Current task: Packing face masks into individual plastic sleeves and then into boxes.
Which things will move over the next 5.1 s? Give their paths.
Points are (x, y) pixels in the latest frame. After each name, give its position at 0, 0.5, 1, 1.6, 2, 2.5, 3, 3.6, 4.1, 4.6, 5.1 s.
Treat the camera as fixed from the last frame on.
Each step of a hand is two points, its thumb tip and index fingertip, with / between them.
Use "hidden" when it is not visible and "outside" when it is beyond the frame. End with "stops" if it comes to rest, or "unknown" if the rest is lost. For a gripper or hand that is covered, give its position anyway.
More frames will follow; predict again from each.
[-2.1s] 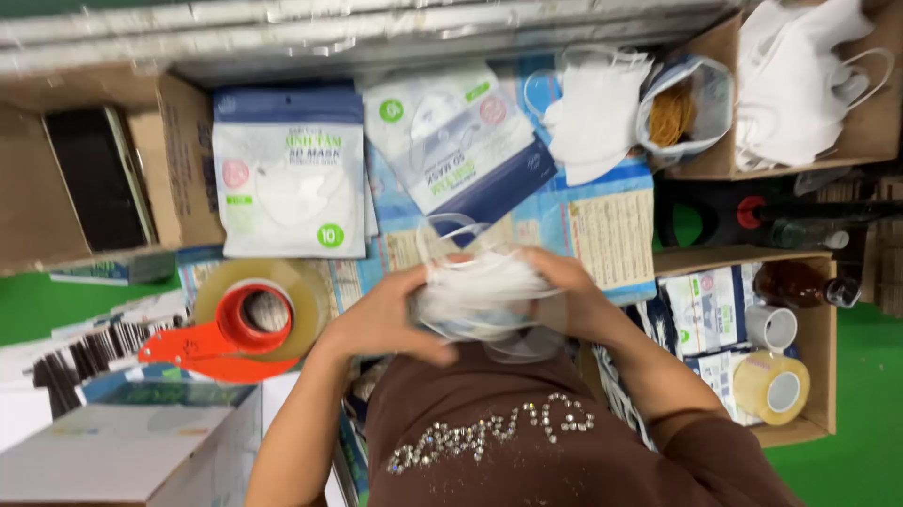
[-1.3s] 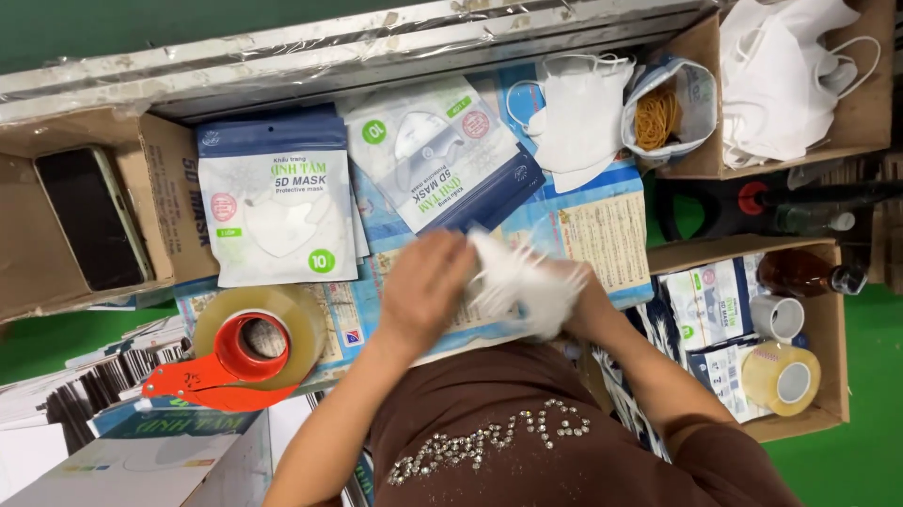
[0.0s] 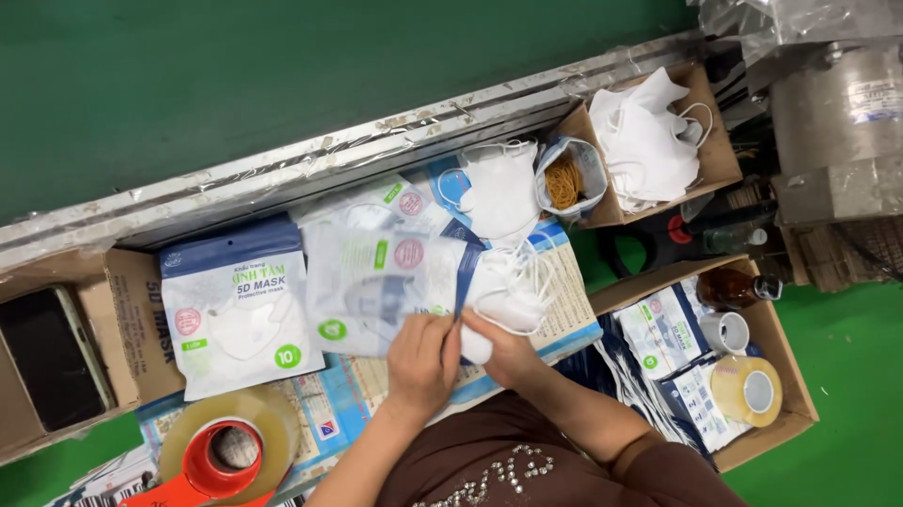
white and blue mask pouch: (388, 282) (416, 335) (441, 375) (441, 380) (405, 372) (223, 304) (232, 305) stops
left hand: (455, 329)/(450, 320) (476, 379)/(465, 357) (441, 375)/(435, 355) (418, 355)/(409, 355) (366, 366)/(356, 343) (220, 305)/(178, 281) (339, 321)/(315, 299) (425, 330)/(371, 287) (420, 327)/(370, 288) (418, 328)/(384, 290) (420, 327)/(386, 288)
right hand: (472, 315)/(462, 303) (487, 367)/(461, 331) (468, 356)/(455, 345) (463, 382)/(475, 382) (478, 341)/(479, 346) (444, 372)/(449, 364) (418, 169)/(424, 157) (384, 81)/(401, 30) (391, 78)/(409, 36) stops

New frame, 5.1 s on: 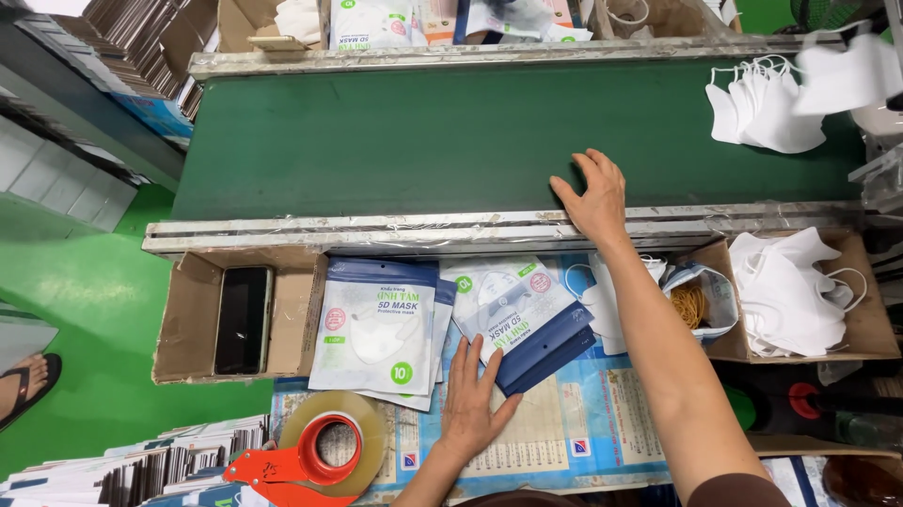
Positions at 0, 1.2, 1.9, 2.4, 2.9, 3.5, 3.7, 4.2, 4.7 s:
stack of white face masks: (765, 110) (765, 110) (669, 103) (591, 413) (597, 486) (627, 500) (625, 500) (548, 425) (550, 473)
left hand: (518, 398)/(499, 351) (519, 400)/(502, 356) (518, 400)/(502, 358) (527, 389)/(507, 350) (525, 390)/(508, 346) (532, 396)/(514, 352) (438, 436)/(522, 423) (513, 461)/(527, 432) (535, 491)/(534, 448)
right hand: (554, 181)/(576, 157) (550, 189)/(572, 156) (630, 139)/(640, 108) (569, 311)/(559, 259) (575, 342)/(561, 299) (590, 365)/(570, 327) (599, 394)/(578, 358) (593, 489)/(585, 391) outside/(553, 473)

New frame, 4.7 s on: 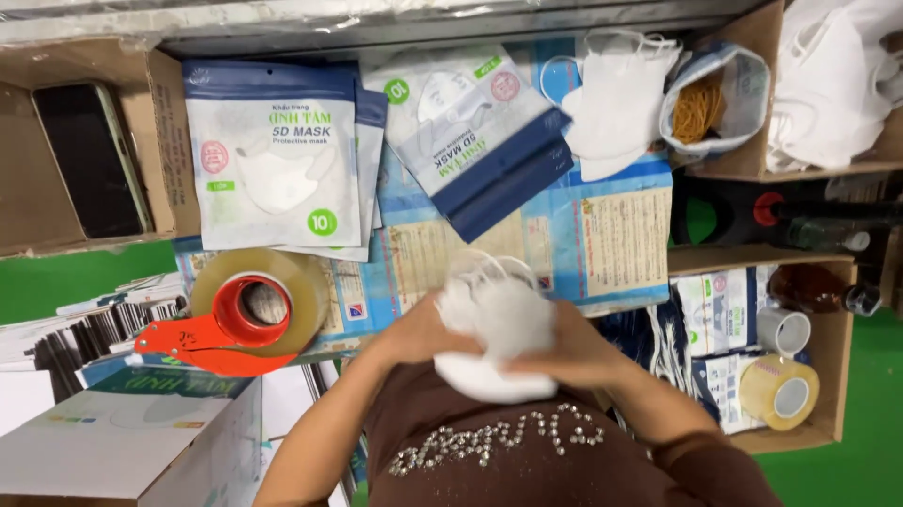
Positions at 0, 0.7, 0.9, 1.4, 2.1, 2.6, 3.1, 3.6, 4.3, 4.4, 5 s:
stack of white face masks: (494, 331) (511, 336) (525, 338) (585, 218) (562, 181) (569, 249) hidden hidden hidden hidden hidden
white and blue mask pouch: (468, 134) (468, 134) (468, 134) (460, 133) (459, 144) (459, 180) (512, 266) (500, 300) (433, 269) (320, 192) (266, 152)
left hand: (481, 339)/(484, 293) (487, 330)/(504, 297) (482, 325)/(504, 303) (478, 199)/(483, 186) (465, 171)/(459, 163) (531, 239)/(511, 207) (571, 329)/(559, 278) (519, 295)/(508, 291) (393, 241)/(374, 203) (287, 167)/(244, 145) (258, 167)/(213, 141)
right hand: (507, 368)/(505, 314) (501, 334)/(493, 263) (522, 353)/(508, 277) (549, 231)/(542, 209) (528, 199)/(527, 188) (545, 228)/(539, 197) (584, 257)/(572, 261) (549, 289)/(543, 279) (506, 258)/(499, 247) (443, 184)/(443, 158) outside

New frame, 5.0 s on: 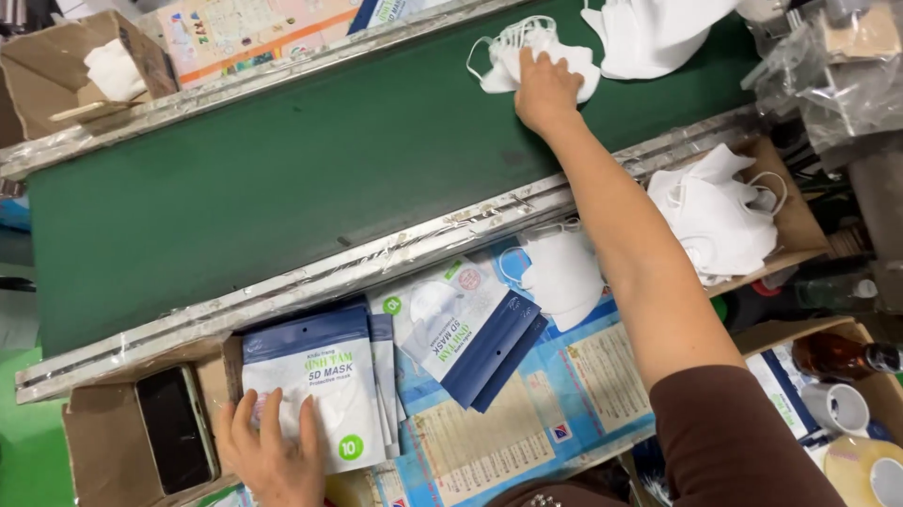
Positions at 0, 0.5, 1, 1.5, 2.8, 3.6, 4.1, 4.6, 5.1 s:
stack of white face masks: (536, 65) (482, 407) (569, 467) (536, 478) (568, 377) (568, 373) (562, 363) (597, 360) (563, 383)
white and blue mask pouch: (459, 327) (459, 327) (459, 327) (459, 327) (458, 322) (465, 333) (465, 358) (468, 323) (479, 336)
left hand: (308, 404)/(275, 395) (475, 406)/(468, 381) outside/(484, 443) (524, 496)/(521, 458) (494, 352)/(491, 352) (491, 389)/(487, 387) (479, 386)/(477, 384) (489, 382)/(484, 365) (505, 385)/(499, 381)
right hand: (520, 101)/(531, 58) (514, 448)/(475, 370) (559, 485)/(541, 440) (540, 465)/(527, 426) (546, 401)/(537, 377) (543, 395)/(536, 370) (521, 392)/(523, 363) (572, 391)/(560, 371) (535, 402)/(527, 391)

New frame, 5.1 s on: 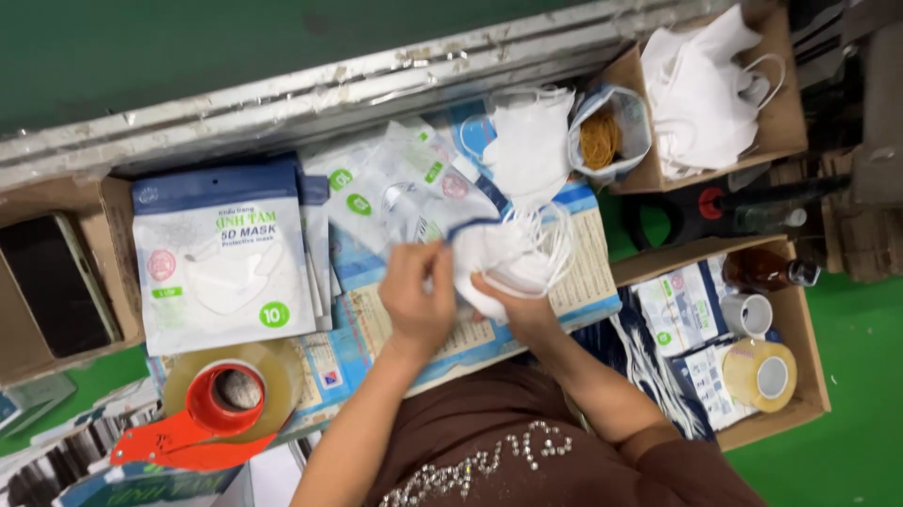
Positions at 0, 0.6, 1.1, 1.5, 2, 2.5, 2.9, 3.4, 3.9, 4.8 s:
stack of white face masks: (508, 259) (566, 258) (542, 293) (507, 323) hidden hidden hidden hidden hidden hidden
white and blue mask pouch: (223, 256) (223, 256) (223, 256) (223, 256) (223, 256) (223, 256) (223, 256) (218, 226) (212, 194) (326, 358)
white and blue mask pouch: (420, 197) (430, 231) (399, 242) (434, 267) (485, 316) (482, 340) (441, 318) (245, 249) (259, 284) (309, 372)
left hand: (445, 251)/(439, 246) (481, 290)/(467, 281) (456, 266)/(444, 264) (497, 308)/(486, 292) (525, 347)/(497, 293) (476, 337)/(450, 344) (408, 328)/(389, 299) (220, 262)/(176, 247) (215, 290)/(128, 271) (296, 391)/(310, 340)
right hand: (476, 278)/(470, 268) (495, 287)/(491, 267) (489, 307)/(486, 284) (481, 293)/(493, 258) (517, 315)/(512, 301) (495, 339)/(492, 332) (503, 317)/(501, 320) (321, 257)/(323, 237) (299, 301)/(317, 240) (449, 327)/(422, 285)

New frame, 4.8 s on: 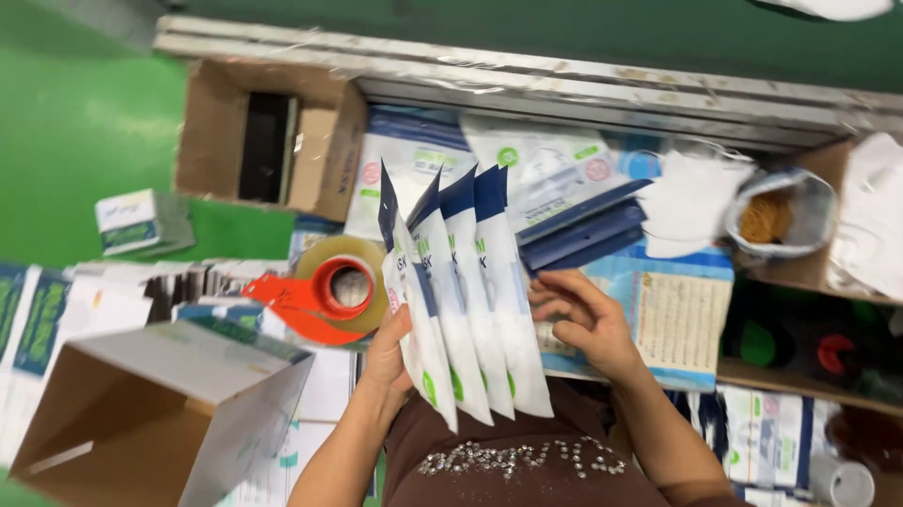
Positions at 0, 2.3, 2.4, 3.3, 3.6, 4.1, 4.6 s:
stack of white face masks: hidden outside outside (523, 304) (544, 360) (589, 330) (655, 274)
left hand: (407, 310)/(427, 278) (381, 283)/(313, 225) (381, 283)/(313, 225) (493, 349)/(511, 302) (530, 353)/(548, 321) (554, 287)/(573, 265) (567, 234)/(572, 221)
right hand: (550, 322)/(542, 277) outside outside (544, 334)/(554, 302) (557, 344)/(560, 313) (581, 321)/(581, 296) (621, 278)/(622, 257)

